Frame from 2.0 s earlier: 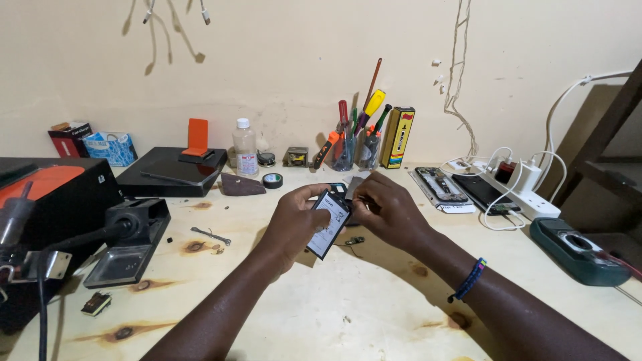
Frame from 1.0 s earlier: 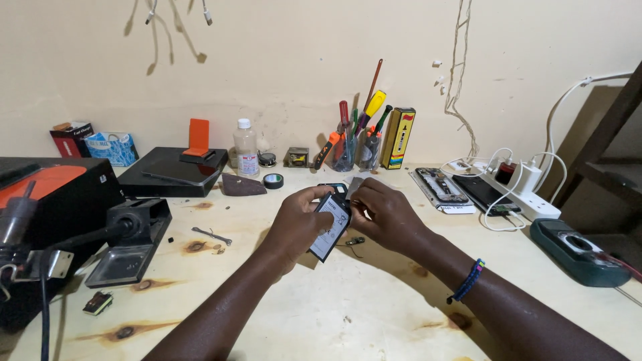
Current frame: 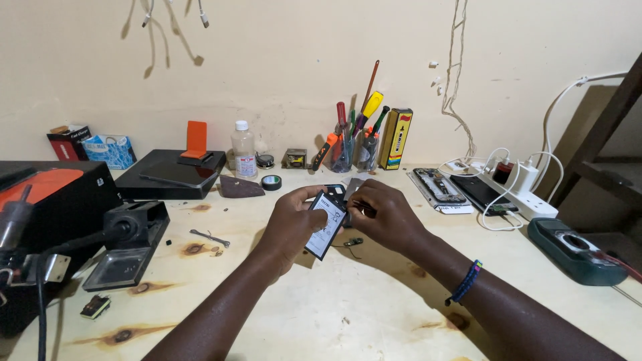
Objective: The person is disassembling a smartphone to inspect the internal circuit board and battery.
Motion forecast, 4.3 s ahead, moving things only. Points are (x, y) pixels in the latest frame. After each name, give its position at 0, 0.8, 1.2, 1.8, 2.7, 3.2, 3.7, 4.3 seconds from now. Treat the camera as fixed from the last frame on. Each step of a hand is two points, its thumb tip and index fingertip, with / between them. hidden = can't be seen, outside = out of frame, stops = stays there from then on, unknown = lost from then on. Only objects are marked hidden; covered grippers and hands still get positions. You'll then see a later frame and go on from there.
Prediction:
phone battery with white label: (325, 226) (327, 229) (326, 226) (326, 229) (327, 230) (321, 226) (318, 230) (291, 256)
metal tweezers: (365, 209) (368, 203) (369, 200) (366, 207) (368, 202) (375, 229) (378, 231) hidden
left hand: (332, 229)/(329, 191) (329, 230)/(332, 193) (333, 228)/(332, 191) (333, 232)/(332, 195) (331, 236)/(338, 200) (319, 225)/(335, 197) (318, 226)/(333, 200) (306, 248)/(315, 234)
right hand: (348, 209)/(349, 204) (350, 209)/(351, 208) (357, 210)/(354, 210) (347, 207)/(346, 207) (347, 201)/(346, 205) (349, 197)/(346, 202) (349, 203)/(347, 207) (352, 237)/(346, 234)

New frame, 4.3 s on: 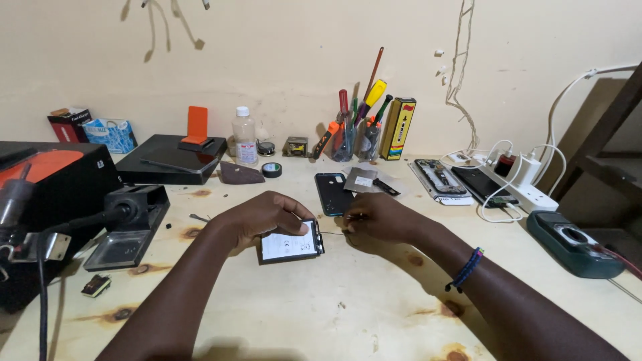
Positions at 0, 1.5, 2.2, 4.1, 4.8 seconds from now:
phone battery with white label: (290, 244) (330, 258) stops
black USB cable: hidden hidden hidden (116, 139) (177, 92)
left hand: (305, 236)/(314, 222) (346, 206)/(353, 207) (336, 204)/(347, 210) unknown
right hand: (351, 226)/(345, 223) (94, 234)/(108, 212) (11, 277)/outside (110, 122)/(95, 113) (202, 36)/(198, 18)

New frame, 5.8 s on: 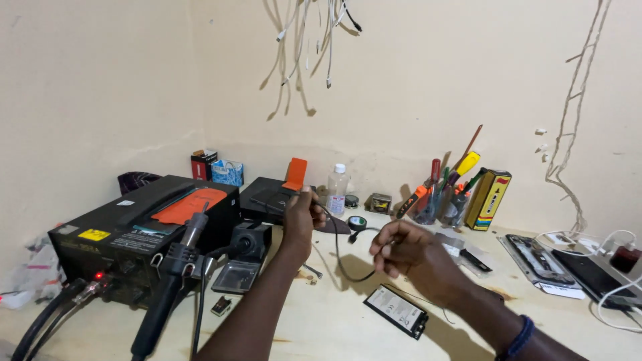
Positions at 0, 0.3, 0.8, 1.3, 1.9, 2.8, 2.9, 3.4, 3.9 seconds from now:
black USB cable: (338, 259) (287, 312) (323, 271) (282, 284) (280, 281) (281, 282) (278, 283) (272, 279) (272, 280)
left hand: (307, 187)/(316, 202) (336, 186)/(329, 218) (369, 213)/(344, 240) (403, 246)/(412, 233) (401, 252)/(405, 255) (397, 248)/(399, 253) (393, 244)/(394, 248) (380, 246)/(379, 247) (384, 255)/(380, 258)
right hand: (383, 253)/(377, 241) (370, 308)/(358, 310) (399, 262)/(393, 254) (406, 263)/(409, 244) (405, 264)/(409, 249) (416, 261)/(409, 257) (412, 263)/(404, 260) (436, 264)/(427, 260) (432, 295)/(438, 302)

